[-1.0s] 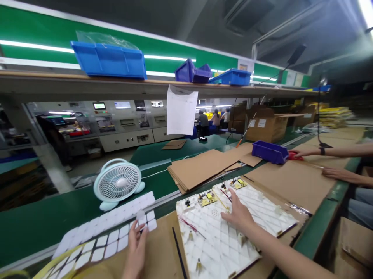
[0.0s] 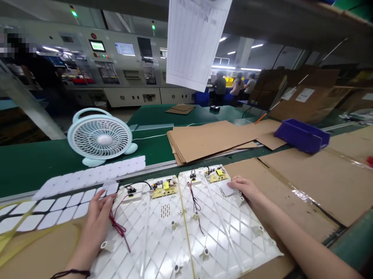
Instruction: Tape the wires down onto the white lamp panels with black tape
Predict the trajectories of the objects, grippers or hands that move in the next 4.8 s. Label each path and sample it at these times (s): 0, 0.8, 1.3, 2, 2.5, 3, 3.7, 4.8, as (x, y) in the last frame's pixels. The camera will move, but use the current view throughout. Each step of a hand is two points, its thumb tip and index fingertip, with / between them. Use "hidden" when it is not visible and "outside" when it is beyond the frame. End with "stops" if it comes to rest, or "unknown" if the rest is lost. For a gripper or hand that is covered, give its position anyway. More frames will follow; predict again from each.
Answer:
white square sticker: (103, 192) (114, 186) (115, 186) (92, 190) (113, 220) (138, 231) (154, 221) (153, 221)
right hand: (228, 184)/(234, 189) (226, 186)/(232, 191) (226, 189)/(238, 189) (227, 189)/(230, 186) (225, 190)/(228, 188) (160, 209)/(162, 204) (163, 207)/(171, 209) (161, 206)/(170, 211)

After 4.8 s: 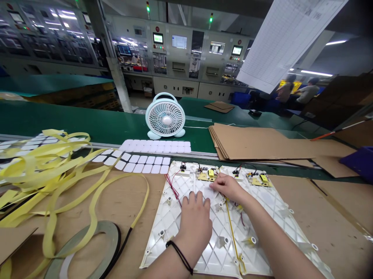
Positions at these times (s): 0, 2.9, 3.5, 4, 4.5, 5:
black tape roll: (83, 253) outside outside outside (61, 278) (61, 278)
black tape strip: hidden hidden outside (152, 241) (190, 206) (195, 164)
red and black wire pair: (173, 188) (173, 188) (173, 188) (173, 188) (174, 196) (190, 182)
white square sticker: (209, 192) (210, 208) (210, 208) (210, 208) hidden hidden
left hand: (209, 216)/(209, 201) outside/(69, 256) outside outside (161, 194)/(173, 195) (183, 183)/(184, 185)
right hand: (210, 184)/(216, 191) outside outside outside (208, 211)/(198, 204) (196, 185)/(196, 159)

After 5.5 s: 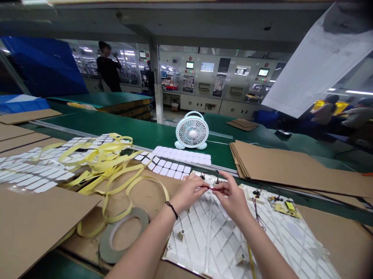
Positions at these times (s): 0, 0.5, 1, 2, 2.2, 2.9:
black tape strip: (217, 175) (217, 179) (215, 182) (211, 178) (212, 178) (242, 180)
red and black wire pair: (210, 189) (210, 192) (206, 194) (209, 191) (212, 192) (226, 199)
left hand: (208, 189)/(209, 189) (211, 194)/(212, 194) (209, 198)/(209, 195) (204, 192)/(209, 193) stops
right hand: (214, 190)/(218, 174) (215, 190)/(217, 177) (212, 193)/(214, 180) (213, 190)/(219, 180) (220, 193)/(220, 178) (255, 200)/(249, 181)

